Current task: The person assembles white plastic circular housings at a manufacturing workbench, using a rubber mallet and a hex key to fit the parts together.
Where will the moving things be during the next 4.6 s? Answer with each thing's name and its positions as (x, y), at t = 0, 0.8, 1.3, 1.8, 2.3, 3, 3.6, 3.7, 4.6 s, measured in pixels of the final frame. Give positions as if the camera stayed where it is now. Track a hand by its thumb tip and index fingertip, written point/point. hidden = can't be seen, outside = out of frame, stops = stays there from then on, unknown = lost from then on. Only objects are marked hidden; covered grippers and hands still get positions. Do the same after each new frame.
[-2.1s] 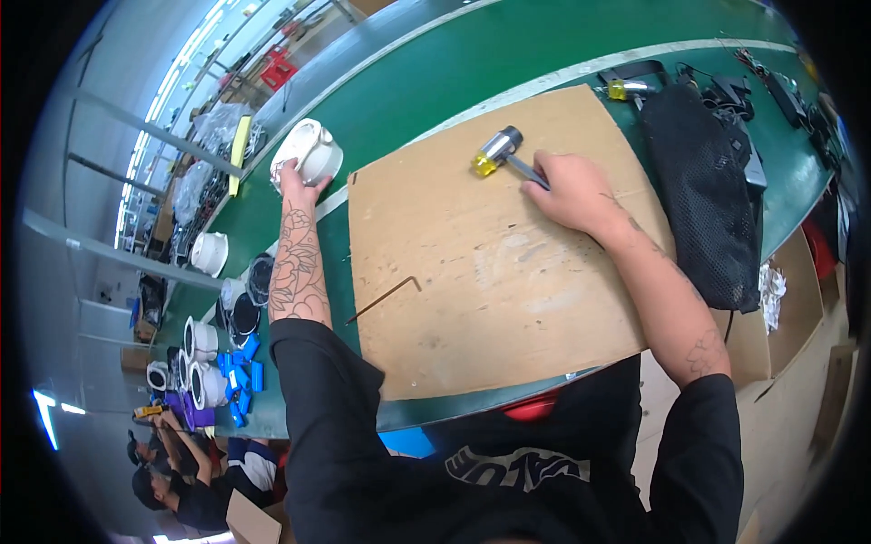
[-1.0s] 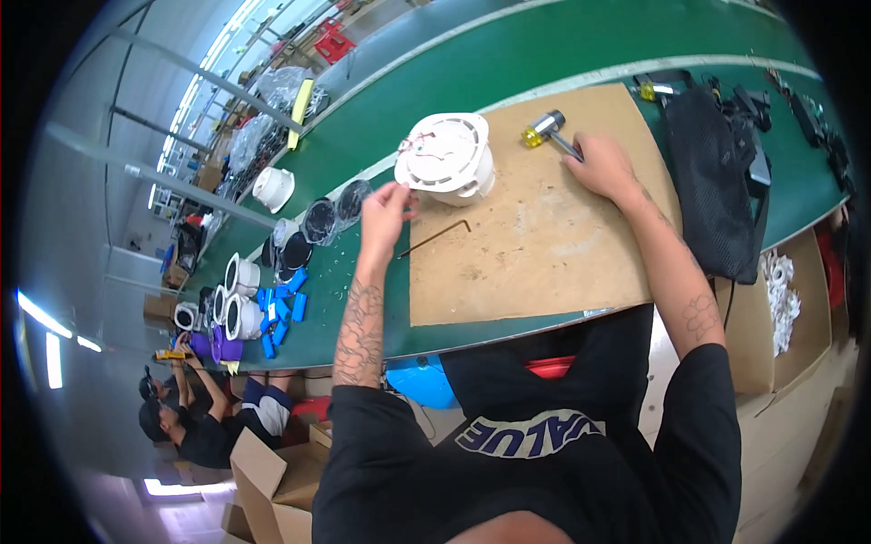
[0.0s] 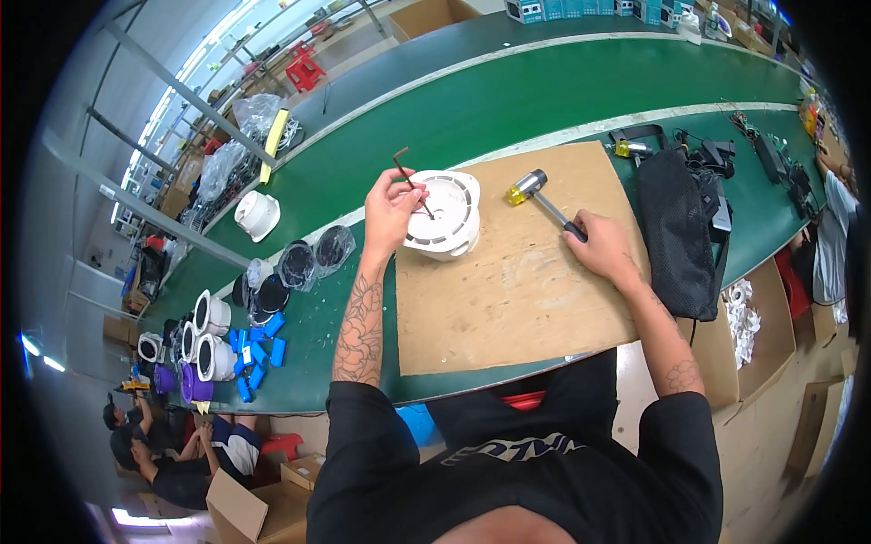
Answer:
white plastic circular housing: (442, 214) (442, 214) (442, 214) (442, 214) (442, 214) (431, 205) (420, 206) (415, 206) (370, 154)
rubber mallet with yellow and black head: (554, 214) (545, 220) (436, 184) (394, 157) (510, 178) (485, 226) stops
L-shaped hex key: (412, 185) (427, 187) (438, 187) (438, 183) (365, 174) (424, 278) hidden hidden (416, 271)
left hand: (418, 188)/(414, 175) (432, 190)/(433, 186) (440, 191)/(441, 186) (442, 195)/(442, 189) (388, 184)/(393, 178) (421, 252)/(429, 248) (380, 213)/(423, 188) (381, 209)/(411, 184) (358, 158)/(367, 157)
right hand: (568, 235)/(580, 229) (558, 236)/(562, 248) (530, 208)/(519, 170) (505, 186)/(486, 139) (569, 206)/(565, 175) (443, 244)/(445, 209) (450, 221)/(459, 187) (447, 218)/(450, 190) (392, 151)/(398, 145)

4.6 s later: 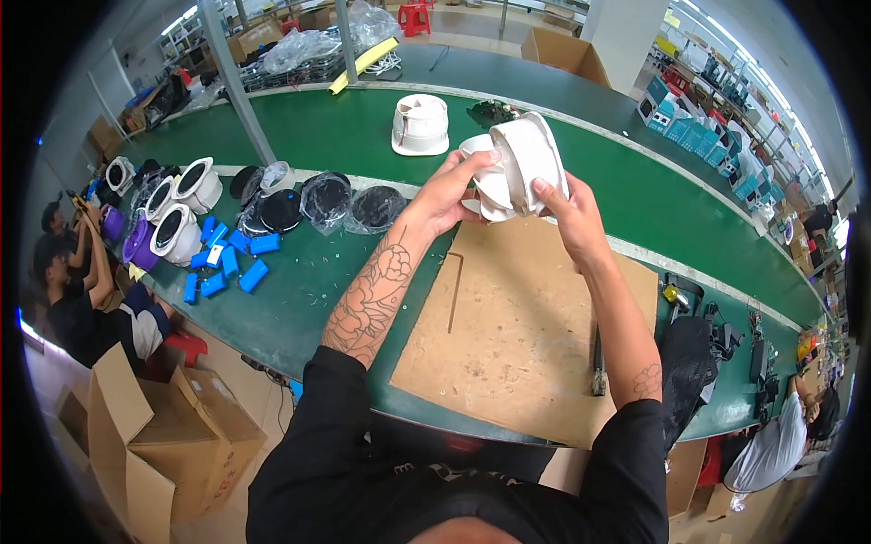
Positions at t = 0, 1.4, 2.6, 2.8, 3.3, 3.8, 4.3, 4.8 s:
white plastic circular housing: (519, 166) (608, 156) (652, 193) stops
white plastic circular housing: (421, 125) (421, 125) (499, 137) (495, 134) (494, 170) (535, 271) stops
rubber mallet with yellow and black head: (596, 348) (596, 348) (632, 300) (634, 305) (622, 320) (605, 317) (610, 294) (603, 310)
L-shaped hex key: (455, 288) (455, 288) (455, 288) (455, 288) (455, 288) (453, 292) (451, 296) (541, 236)
white plastic fan impeller: (482, 174) (432, 169) (516, 159) stops
left hand: (495, 156)/(484, 153) (379, 150)/(424, 154) (471, 153)/(473, 158) (474, 153)/(480, 155) (453, 176)/(460, 160) (489, 298)/(518, 291) (456, 278)/(462, 254) (525, 215)/(528, 206)
right hand: (535, 179)/(531, 171) (589, 166)/(607, 164) (597, 325)/(608, 307) (595, 322)/(605, 305) (596, 318)/(603, 308) (598, 313)/(604, 306) (575, 310)/(585, 295) (589, 345)/(605, 339)

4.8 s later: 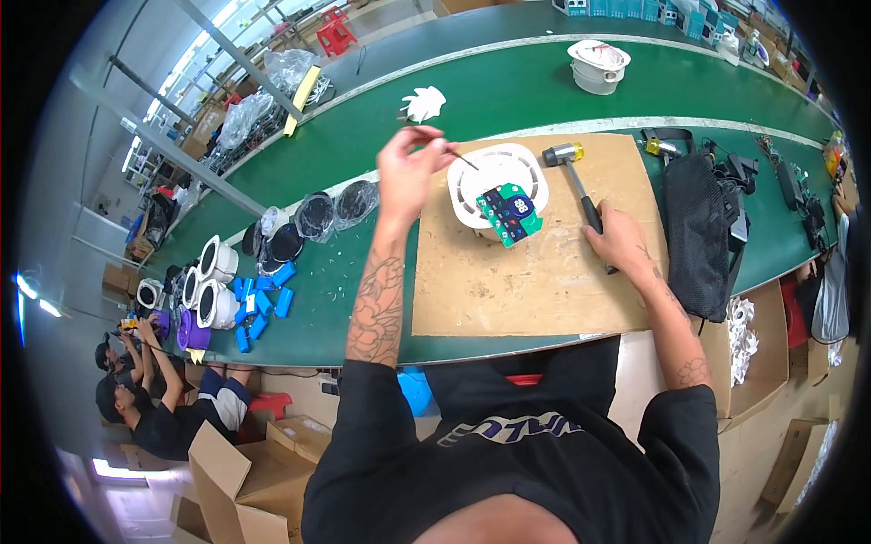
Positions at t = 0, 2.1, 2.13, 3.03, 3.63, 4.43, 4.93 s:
white plastic circular housing: (497, 188) (497, 188) (497, 188) (493, 197) (493, 185) (486, 72) (446, 91)
L-shaped hex key: (448, 148) (422, 220) (428, 218) stops
left hand: (440, 141)/(440, 134) (423, 205)/(416, 201) (424, 208)/(417, 203) (503, 252)/(511, 250) (474, 211)/(490, 199) (419, 206)/(431, 191) (421, 203)/(431, 192)
right hand: (588, 230)/(602, 218) (617, 244)/(619, 205) (604, 241)/(602, 199) (530, 240)/(511, 188) (504, 218)/(520, 172) (486, 101)/(510, 81) (451, 115)/(464, 89)

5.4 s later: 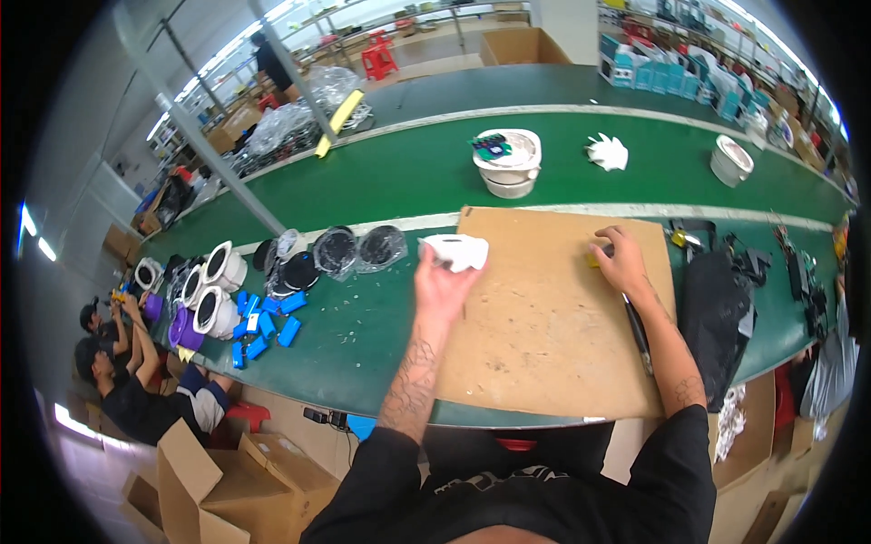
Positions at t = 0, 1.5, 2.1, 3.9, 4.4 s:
white plastic fan impeller: (456, 252) (571, 207) stops
left hand: (430, 238)/(460, 234) (473, 274)/(485, 264) stops
right hand: (596, 248)/(602, 235) (595, 250)/(602, 237) (591, 250)/(602, 256) (601, 236)/(612, 260) (592, 247)/(601, 262)

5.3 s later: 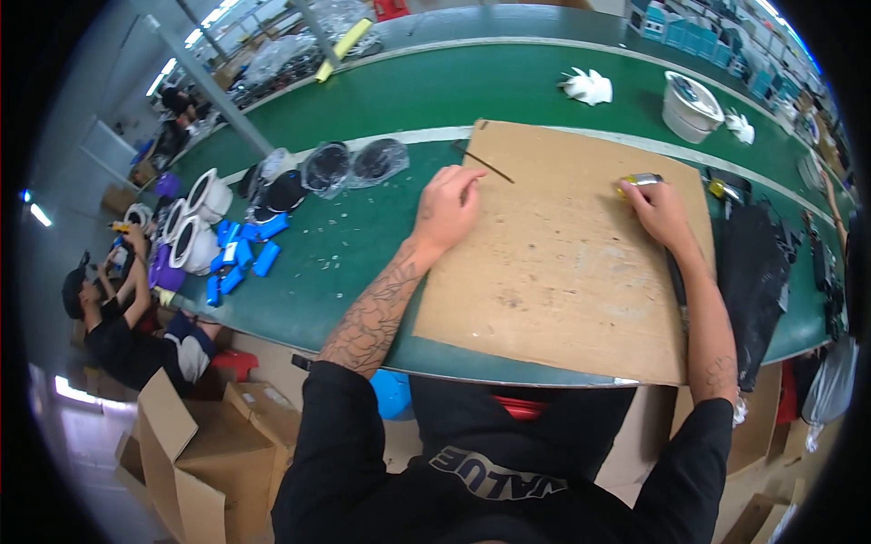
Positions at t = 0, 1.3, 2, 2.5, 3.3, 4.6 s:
left hand: (472, 183)/(481, 175) (473, 181)/(483, 166) (500, 192)/(496, 197) (505, 209)/(495, 216) stops

